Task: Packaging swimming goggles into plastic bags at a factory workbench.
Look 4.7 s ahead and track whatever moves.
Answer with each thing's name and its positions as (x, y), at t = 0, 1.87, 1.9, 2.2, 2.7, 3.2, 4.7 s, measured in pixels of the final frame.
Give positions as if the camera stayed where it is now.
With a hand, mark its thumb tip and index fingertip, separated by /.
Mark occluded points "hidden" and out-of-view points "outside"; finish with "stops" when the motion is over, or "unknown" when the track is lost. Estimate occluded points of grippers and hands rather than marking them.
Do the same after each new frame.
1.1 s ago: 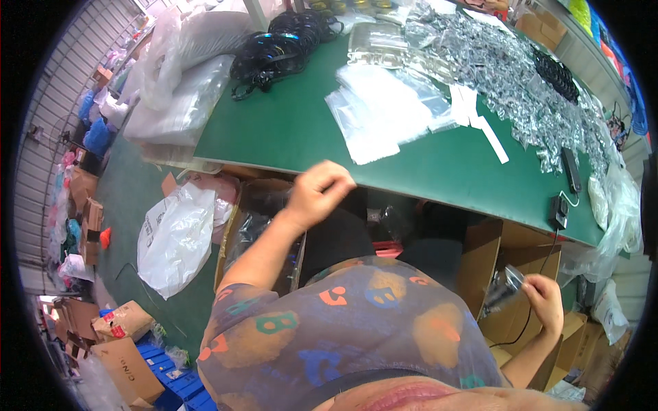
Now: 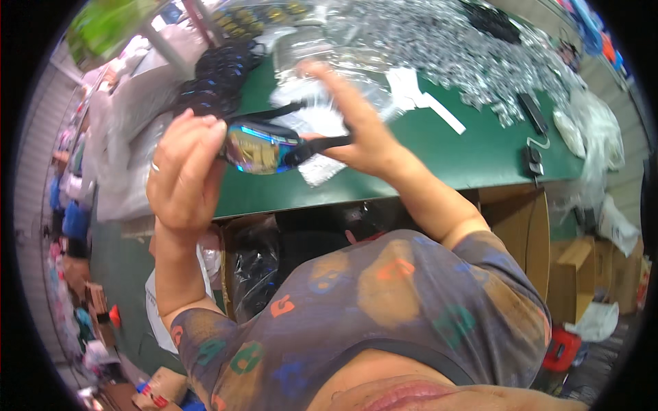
black mirrored swimming goggles: (257, 146) (317, 120) (314, 122) (338, 147) (355, 179) (372, 178) (378, 172)
white paper strip: (444, 114) (444, 114) (444, 114) (444, 114) (444, 114) (444, 114) (433, 171)
small clear earplug packet: hidden hidden hidden hidden hidden (473, 94) (377, 194)
left hand: (216, 149)/(223, 127) (319, 124)/(321, 115) (320, 125)/(319, 116) (339, 155)/(342, 146) (353, 177)/(359, 172) (374, 171)/(381, 168) (380, 175)/(385, 172)
right hand: (301, 142)/(309, 74) (337, 136)/(332, 111) (337, 141)/(333, 115) (361, 148)/(354, 101) (462, 106)/(466, 97) (471, 92)/(470, 88) (457, 182)/(457, 178)

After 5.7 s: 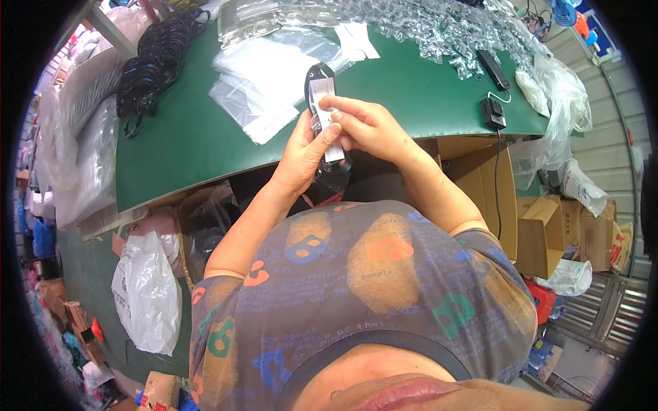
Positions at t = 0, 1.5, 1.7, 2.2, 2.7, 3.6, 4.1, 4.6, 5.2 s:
black mirrored swimming goggles: (326, 121) (310, 105) (311, 123) (308, 164) (320, 166) (328, 157) (330, 153) (326, 155) (359, 122)
white paper strip: (327, 119) (313, 115) (310, 119) (304, 171) (312, 161) hidden hidden hidden hidden
clear plastic insert: hidden (317, 92) (317, 114) (310, 168) (317, 171) hidden hidden hidden hidden
clear zip bag: hidden hidden hidden hidden hidden (268, 118) (268, 118) (256, 140) (311, 146)
left hand: (334, 123)/(335, 110) (323, 124)/(325, 115) (312, 134)/(322, 128) (305, 159)/(324, 156) (323, 166)/(333, 162) (318, 167)/(303, 142) (262, 156)/(251, 143) (268, 170)/(268, 166) (320, 156)/(317, 154)
right hand: (334, 115)/(321, 106) (308, 79)/(309, 71) (313, 77)/(304, 77) (337, 131)/(320, 120) (354, 152)/(322, 126) (329, 187)/(323, 173) (331, 183)/(329, 163) (328, 185)/(326, 167) (336, 160)/(336, 134)

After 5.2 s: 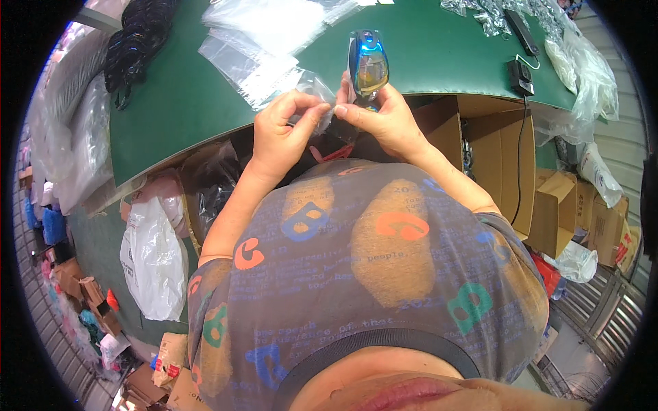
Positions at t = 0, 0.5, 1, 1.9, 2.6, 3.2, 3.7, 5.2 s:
black mirrored swimming goggles: (368, 70) (353, 81) (394, 60) (378, 68) (355, 76) (347, 86) (334, 83) (304, 71)
clear zip bag: (308, 99) (310, 96) (305, 87) (319, 63) (337, 51) (325, 51) (316, 58) (296, 56)
left hand: (322, 109)/(318, 107) (334, 123)/(330, 118) (296, 101)/(289, 101) (308, 78)/(306, 73) (322, 56)/(319, 50) (332, 82)/(339, 70) (304, 78)/(302, 76) (283, 50)/(306, 51)
right hand: (339, 113)/(341, 84) (339, 114)/(338, 94) (350, 92)/(357, 68) (345, 72)/(355, 53) (377, 103)/(377, 66) (340, 91)/(336, 82) (348, 66)/(323, 84) (325, 114)/(324, 72)

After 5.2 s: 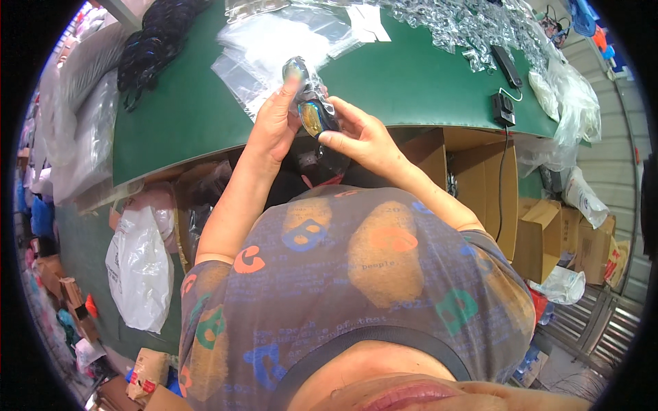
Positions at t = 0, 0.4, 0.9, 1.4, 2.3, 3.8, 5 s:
black mirrored swimming goggles: (308, 99) (302, 95) (296, 92) (294, 95) (309, 107) (354, 188) (362, 193)
clear zip bag: (304, 84) (299, 83) (292, 82) (288, 87) (309, 105) (355, 189) (363, 193)
left hand: (292, 77)/(311, 81) (284, 80)/(313, 85) (284, 109)/(279, 100) (283, 111)/(285, 107) (323, 130)/(302, 134) (356, 178)/(353, 157) (353, 193)/(354, 190)
right hand: (324, 139)/(325, 102) (321, 129)/(322, 86) (314, 124)/(311, 95) (317, 118)/(313, 96) (336, 108)/(339, 106) (374, 172)/(360, 183) (370, 174)/(354, 179)

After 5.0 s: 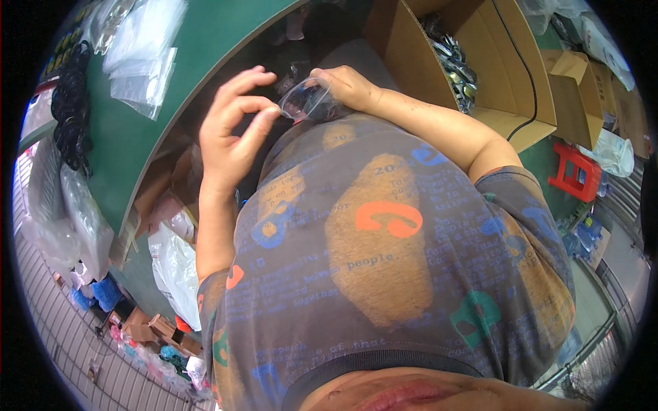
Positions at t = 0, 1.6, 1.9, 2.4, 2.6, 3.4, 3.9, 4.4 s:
black mirrored swimming goggles: (306, 101) (332, 87) (325, 85) (327, 85) (318, 83) (324, 85) stops
clear zip bag: (307, 101) (332, 78) (320, 77) (322, 73) (312, 71) (320, 76) stops
left hand: (275, 113)/(272, 109) (319, 78)/(312, 71) (309, 80)/(286, 47) (315, 76)/(284, 38) (311, 72)/(278, 31) (321, 80)/(309, 58) (328, 80)/(312, 48) (332, 81)/(312, 47)
right hand: (313, 73)/(306, 87) (336, 54)/(332, 50) (340, 53)/(330, 54) (350, 55)/(344, 50) (341, 53)/(338, 47) (347, 63)/(344, 55) (343, 67)/(341, 59) (336, 68)/(334, 61)

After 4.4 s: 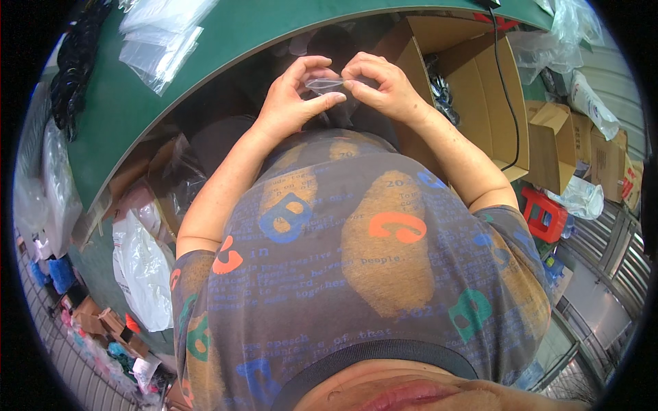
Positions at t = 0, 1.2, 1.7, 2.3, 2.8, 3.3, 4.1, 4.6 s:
black mirrored swimming goggles: (331, 107) hidden hidden (340, 112) (473, 116) hidden hidden hidden
clear zip bag: (329, 95) (323, 92) (331, 94) (341, 98) (476, 108) hidden hidden hidden
left hand: (340, 100)/(328, 65) (344, 100)/(325, 46) (348, 109)/(331, 49) (332, 90)/(323, 87) (223, 82)/(221, 81) (56, 111)/(56, 107) unknown
right hand: (348, 89)/(347, 83) (335, 88)/(335, 83) (335, 95)/(343, 93) (357, 91)/(354, 84) (507, 92)/(508, 88) (432, 12)/outside outside unknown

